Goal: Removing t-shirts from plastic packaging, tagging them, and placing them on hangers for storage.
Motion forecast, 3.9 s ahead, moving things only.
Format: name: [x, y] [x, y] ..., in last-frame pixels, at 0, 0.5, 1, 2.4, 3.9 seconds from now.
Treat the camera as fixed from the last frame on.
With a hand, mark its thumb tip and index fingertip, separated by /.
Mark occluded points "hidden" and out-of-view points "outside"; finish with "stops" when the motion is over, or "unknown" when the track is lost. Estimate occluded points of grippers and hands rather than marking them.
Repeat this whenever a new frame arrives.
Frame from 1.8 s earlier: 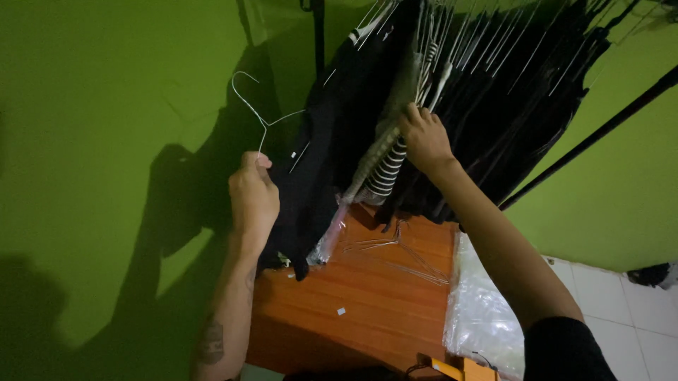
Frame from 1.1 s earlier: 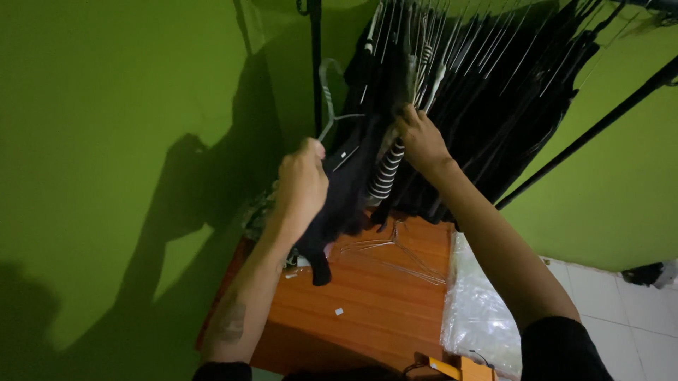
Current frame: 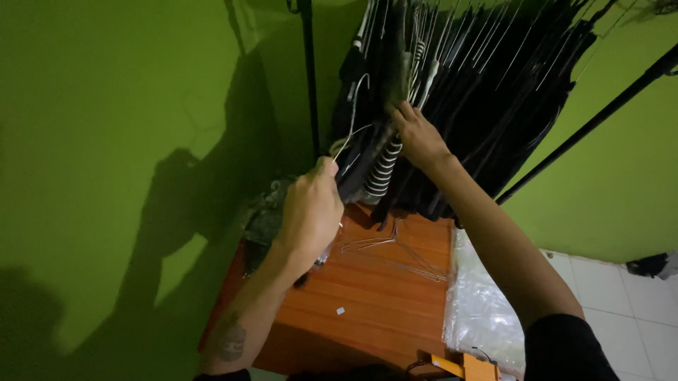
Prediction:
black t-shirt on wire hanger: [352, 175] [350, 173] [375, 136] [378, 119] [378, 95]
left hand: [328, 169]/[332, 168] [295, 139]/[301, 136] [344, 99]/[344, 85] [376, 11]/[382, 7] [375, 83]/[366, 51]
right hand: [402, 148]/[390, 104] [404, 144]/[399, 93] [404, 141]/[399, 90] [401, 138]/[397, 89] [419, 131]/[395, 84]

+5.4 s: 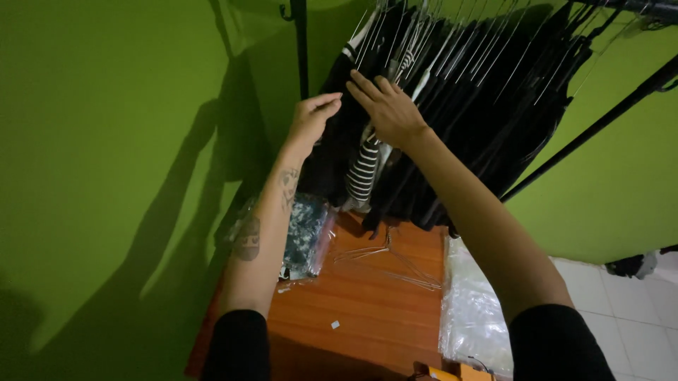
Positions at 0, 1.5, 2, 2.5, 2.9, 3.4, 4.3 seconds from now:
left hand: [339, 103]/[342, 94] [340, 101]/[342, 82] stops
right hand: [379, 128]/[348, 81] [376, 126]/[356, 88] [379, 126]/[361, 88] [379, 123]/[368, 96] [369, 109]/[380, 77] [372, 114]/[389, 79] [368, 111]/[388, 77]

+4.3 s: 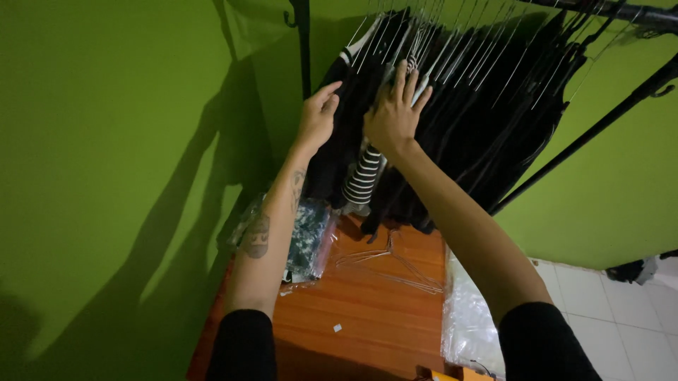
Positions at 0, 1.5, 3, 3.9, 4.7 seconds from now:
folded blue tie-dye t-shirt: [295, 239] [295, 239] [295, 239] [295, 239] [259, 256]
clear plastic bag: [296, 239] [296, 239] [296, 239] [296, 239] [260, 254]
left hand: [338, 95]/[340, 81] [346, 285]/[345, 271] [346, 288]/[345, 267] [341, 272]/[332, 251] [294, 258]/[294, 245]
right hand: [370, 108]/[391, 74] [369, 302]/[371, 291] [376, 293]/[378, 279] [378, 303]/[377, 284] [369, 297]/[368, 283]

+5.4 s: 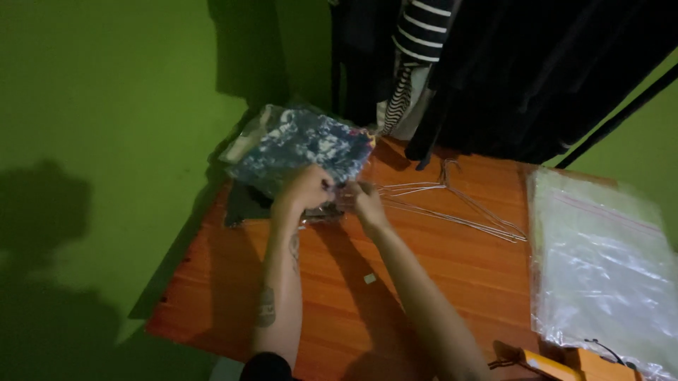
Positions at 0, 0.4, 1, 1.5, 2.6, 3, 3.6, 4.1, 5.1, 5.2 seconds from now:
folded blue tie-dye t-shirt: [302, 153] [320, 172] [334, 193] [397, 190] [371, 284] [369, 284] stops
clear plastic bag: [302, 153] [320, 172] [334, 193] [398, 188] [371, 288] stops
left hand: [334, 198]/[335, 193] [292, 155]/[267, 141] [300, 164]/[288, 172] [343, 176]/[334, 167] [326, 272]/[316, 226] [337, 228]/[327, 226] [337, 223]/[326, 227] [333, 222]/[321, 229] stops
right hand: [352, 181]/[344, 185] [356, 194]/[357, 191] [382, 192]/[381, 194] [451, 212]/[452, 193] [430, 297]/[423, 289] [407, 232]/[407, 219] [396, 229]/[396, 224] [398, 229]/[399, 225] [405, 233]/[403, 230] [405, 233]/[404, 230]

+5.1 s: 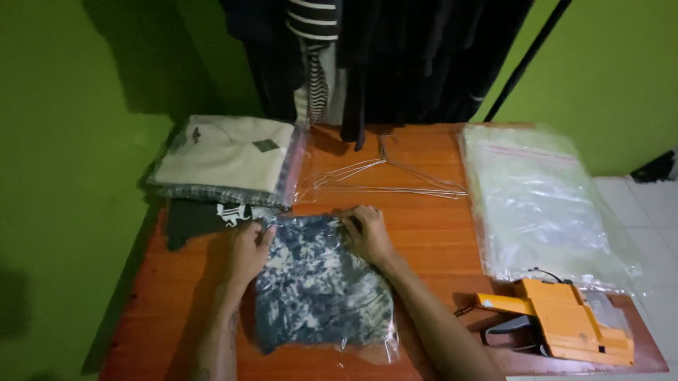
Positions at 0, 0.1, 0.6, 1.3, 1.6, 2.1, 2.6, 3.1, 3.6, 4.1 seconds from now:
clear plastic bag: [322, 286] [323, 285] [322, 286] [320, 284] [320, 285] [326, 280] stops
left hand: [273, 228]/[261, 235] [273, 229]/[261, 236] [271, 229]/[258, 236] [270, 228]/[261, 231] [270, 227]/[262, 232] [271, 229]/[260, 233] [272, 230]/[261, 232] [264, 230]/[253, 237] [256, 235]/[242, 243] [258, 237]/[244, 244]
right hand: [345, 219]/[341, 217] [344, 219]/[343, 217] [342, 220]/[341, 218] [339, 218]/[340, 216] [341, 217]/[343, 215] [386, 195]/[383, 194] [431, 194]/[429, 192] [438, 255]/[442, 219] [417, 254]/[419, 240] [413, 301]/[420, 262]

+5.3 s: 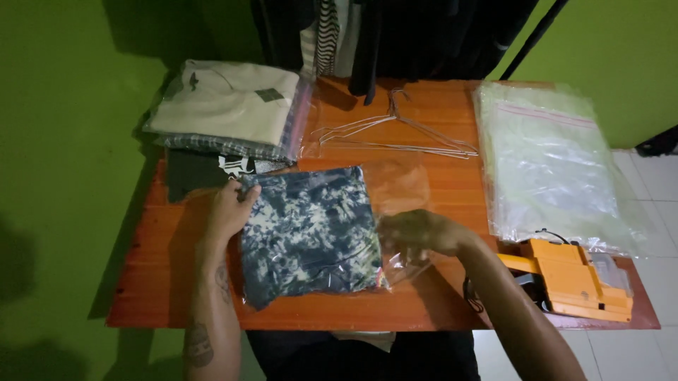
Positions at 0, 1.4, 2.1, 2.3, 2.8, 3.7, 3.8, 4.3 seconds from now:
folded blue tie-dye t-shirt: [310, 233] [351, 222] [366, 221] [383, 229] [408, 226] stops
clear plastic bag: [332, 231] [302, 230] [280, 237] [266, 241] [240, 229] [213, 178] [215, 179] [341, 216]
left hand: [257, 187]/[244, 191] [244, 200]/[242, 197] [234, 231]/[239, 190] [213, 235]/[218, 198] [143, 224]/[146, 187] [106, 180]/[105, 150] [112, 176]/[111, 144] [272, 239]/[247, 205]
right hand: [395, 237]/[379, 227] [421, 239]/[407, 193] [429, 234]/[421, 178] [447, 233]/[435, 183] [468, 224]/[460, 189] [337, 236]/[327, 217] [345, 224]/[342, 215] [453, 184]/[465, 145]

